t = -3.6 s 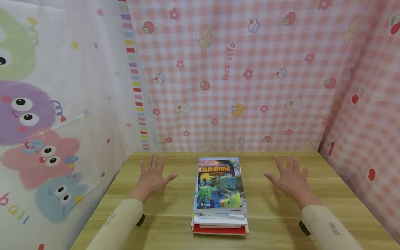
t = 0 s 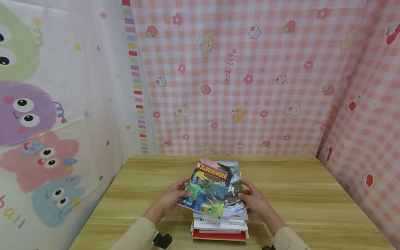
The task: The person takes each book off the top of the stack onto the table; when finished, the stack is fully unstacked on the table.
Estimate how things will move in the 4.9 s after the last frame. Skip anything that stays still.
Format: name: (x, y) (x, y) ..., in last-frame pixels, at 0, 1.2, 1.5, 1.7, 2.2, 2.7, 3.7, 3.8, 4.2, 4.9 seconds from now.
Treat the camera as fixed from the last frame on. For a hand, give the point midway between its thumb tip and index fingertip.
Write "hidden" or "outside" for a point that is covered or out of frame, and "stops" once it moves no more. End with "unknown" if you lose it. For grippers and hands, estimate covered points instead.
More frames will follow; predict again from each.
dark dinosaur comic book: (207, 188) (178, 168) (183, 170) stops
blue fairy tale book with girl in blue dress: (234, 188) (234, 188) (234, 188) (234, 188) (234, 188) (234, 188) (214, 190) (214, 190) (210, 190) (209, 186)
left hand: (191, 182) (167, 166) (172, 169) (171, 169) (170, 167) (169, 173) (196, 189) (196, 190) (191, 188) (188, 187)

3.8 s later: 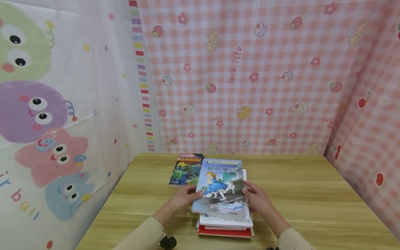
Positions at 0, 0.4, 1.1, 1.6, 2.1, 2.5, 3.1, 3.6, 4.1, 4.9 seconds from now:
blue fairy tale book with girl in blue dress: (219, 186) (215, 186) (214, 183) (198, 169) (172, 161) (157, 162) (151, 168) stops
light blue book with field picture and white title strip: (244, 182) (244, 182) (244, 182) (244, 182) (244, 182) (244, 182) (244, 182) (244, 182) (244, 182) (219, 191)
left hand: (202, 187) (196, 186) (193, 184) (179, 175) (155, 168) (141, 167) (137, 170) (134, 167) (145, 163) (193, 178)

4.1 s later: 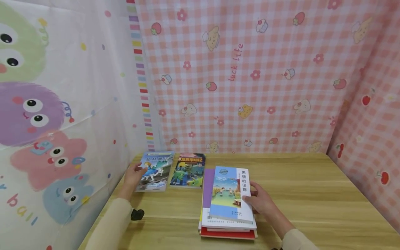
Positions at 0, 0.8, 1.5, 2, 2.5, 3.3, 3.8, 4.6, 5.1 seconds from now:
light blue book with field picture and white title strip: (231, 192) (223, 193) (218, 195) (211, 201) (193, 190) (180, 217) (181, 219) (186, 236) (186, 236)
purple book with cartoon children: (208, 197) (208, 197) (208, 197) (208, 197) (208, 197) (208, 197) (208, 197) (208, 197) (222, 199)
left hand: (146, 164) (194, 178) (201, 188) (196, 193) (178, 185) (166, 208) (167, 202) (196, 188) (202, 189)

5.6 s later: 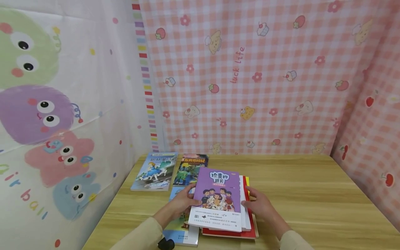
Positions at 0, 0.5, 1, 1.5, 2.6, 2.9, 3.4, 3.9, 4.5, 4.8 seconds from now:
purple book with cartoon children: (217, 197) (212, 194) (199, 190) (174, 193) (146, 213) (139, 217) stops
pink book with sea and whale picture: (244, 202) (244, 202) (244, 202) (244, 202) (244, 202) (244, 202) (244, 202) (244, 202) (229, 198) (231, 197)
left hand: (199, 189) (194, 185) (183, 182) (159, 185) unknown

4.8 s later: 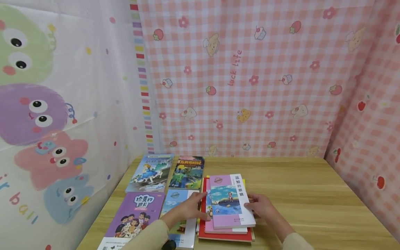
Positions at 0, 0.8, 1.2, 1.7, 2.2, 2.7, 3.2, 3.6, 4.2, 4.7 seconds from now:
pink book with sea and whale picture: (230, 200) (240, 188) (256, 174) (265, 176) (263, 175) stops
pink book with colorful balcony picture: (209, 210) (209, 210) (209, 210) (209, 210) (209, 210) (209, 210) (209, 210) (234, 202) stops
right hand: (243, 197) (250, 184) (265, 172) (274, 172) unknown

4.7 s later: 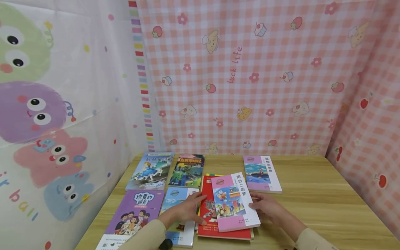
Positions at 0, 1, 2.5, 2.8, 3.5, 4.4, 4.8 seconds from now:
pink book with colorful balcony picture: (234, 201) (245, 189) hidden hidden (293, 176) stops
red book with white title label: (210, 210) (210, 210) (210, 210) (210, 210) (210, 210) (228, 208) (229, 209)
right hand: (246, 196) (256, 183) unknown

